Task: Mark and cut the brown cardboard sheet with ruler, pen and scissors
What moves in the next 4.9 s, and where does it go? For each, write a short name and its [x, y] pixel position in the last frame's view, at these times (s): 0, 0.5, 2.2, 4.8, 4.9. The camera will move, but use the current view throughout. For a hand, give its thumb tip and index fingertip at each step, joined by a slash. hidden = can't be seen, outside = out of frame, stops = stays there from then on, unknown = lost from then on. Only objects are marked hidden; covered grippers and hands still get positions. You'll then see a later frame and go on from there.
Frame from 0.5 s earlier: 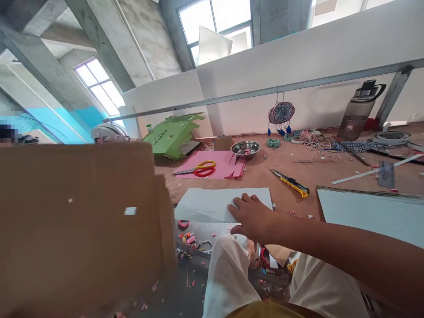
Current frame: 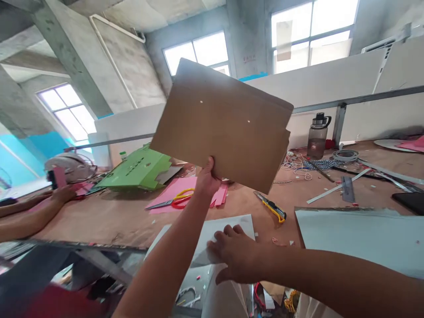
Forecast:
brown cardboard sheet with green printed back: [224, 125] hidden [226, 187] [256, 118] [250, 127]
right hand: [212, 292]/[211, 252] [244, 184]/[238, 173] [281, 164]/[279, 158] [313, 146]/[314, 147] [309, 144]/[309, 146]

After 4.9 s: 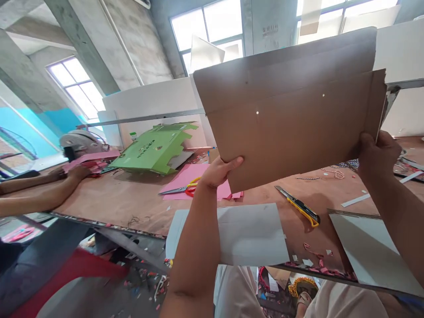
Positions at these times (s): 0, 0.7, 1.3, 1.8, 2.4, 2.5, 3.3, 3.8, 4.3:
brown cardboard sheet with green printed back: [288, 110] [187, 81] [183, 91] [192, 83] [188, 92] [191, 91] [197, 100] [200, 101] [200, 96]
yellow and black utility knife: [299, 207] [299, 207] [299, 207] [299, 207] [299, 207] [299, 207] [299, 207] [299, 207] [288, 194]
left hand: [238, 160]/[239, 154] [204, 140]/[201, 134] [196, 141]/[195, 135] [203, 141]/[202, 135] [199, 141]/[202, 135] [201, 141]/[204, 135] [204, 143]/[208, 139] [205, 143]/[208, 138] [204, 142]/[206, 135]
right hand: [359, 138]/[359, 140] [274, 158]/[274, 154] [250, 167]/[251, 165] [248, 167]/[244, 167] [267, 167]/[263, 170] [284, 164]/[280, 166] [377, 184]/[382, 188] [344, 176]/[344, 178] [295, 205]/[288, 198]

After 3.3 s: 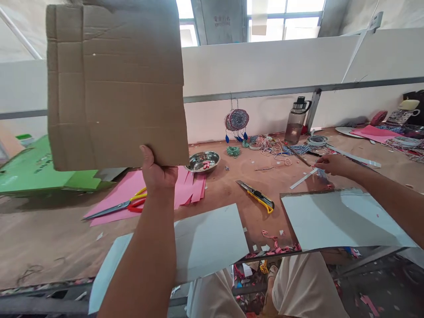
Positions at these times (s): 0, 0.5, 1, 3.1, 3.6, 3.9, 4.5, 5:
brown cardboard sheet with green printed back: [116, 87] [123, 88] [120, 81] [100, 81] [111, 80] [120, 70] [103, 44] [184, 120]
red and yellow scissors: [127, 205] [127, 205] [127, 205] hidden hidden hidden [214, 158] [260, 156]
yellow and black utility knife: [257, 196] [257, 196] [250, 188] [160, 183] stops
left hand: [141, 144]/[147, 139] [143, 144]/[146, 138] [140, 144]/[143, 135] [127, 144]/[136, 136] [129, 146]/[137, 138] [133, 141]/[140, 133] [143, 140]/[146, 132] [216, 156]/[211, 149]
right hand: [313, 167]/[317, 169] [291, 164]/[292, 166] [254, 198]/[248, 192] unknown

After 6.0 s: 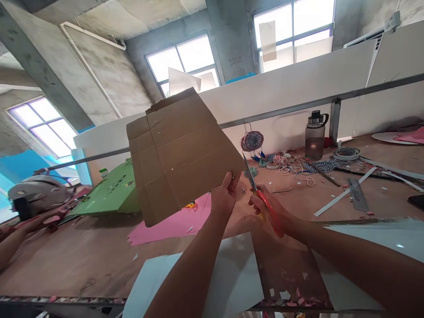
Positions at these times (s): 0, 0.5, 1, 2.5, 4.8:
brown cardboard sheet with green printed back: [182, 155] [185, 154] [188, 154] [196, 157] [216, 160]
red and yellow scissors: [260, 194] [260, 195] [261, 196] [264, 194] [274, 195]
left hand: [229, 173]/[220, 165] [233, 174]/[224, 166] [235, 175]/[226, 167] [222, 173]/[223, 169] [243, 181]/[236, 173]
right hand: [250, 196]/[251, 195] [251, 196]/[251, 197] [253, 194]/[251, 197] [255, 189]/[259, 198] [261, 189]/[262, 188]

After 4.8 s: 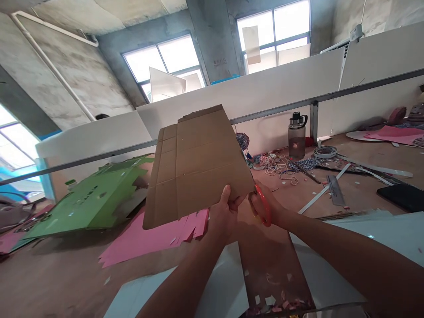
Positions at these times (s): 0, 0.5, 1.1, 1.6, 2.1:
brown cardboard sheet with green printed back: [197, 166] [199, 170] [201, 165] [194, 154] [193, 154]
red and yellow scissors: [258, 198] [257, 192] [260, 189] [262, 182] [257, 197]
left hand: [227, 186]/[219, 178] [225, 185]/[218, 177] [223, 187]/[222, 180] [208, 183]/[213, 177] [211, 182]/[206, 174]
right hand: [245, 192]/[247, 192] [247, 195]/[248, 177] [249, 195]/[249, 187] [254, 185]/[252, 179] [244, 193]/[246, 189]

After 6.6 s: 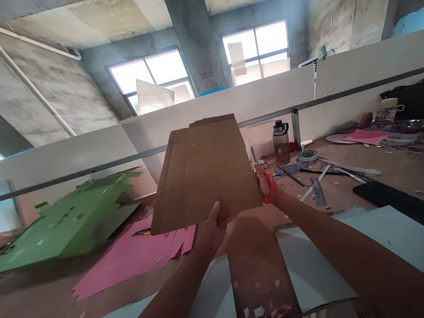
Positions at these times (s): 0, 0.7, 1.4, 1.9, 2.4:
brown cardboard sheet with green printed back: [207, 175] [150, 178] [155, 177] [159, 172] [210, 160]
red and yellow scissors: [262, 178] [237, 198] [237, 205] [252, 185] [270, 171]
left hand: [218, 202]/[215, 194] [177, 193]/[170, 186] [187, 192]/[177, 185] [187, 194]/[179, 186] [216, 204]/[212, 192]
right hand: [257, 164]/[249, 178] [225, 202]/[230, 204] [223, 203]/[230, 210] [239, 184]/[240, 185] [253, 168]/[256, 160]

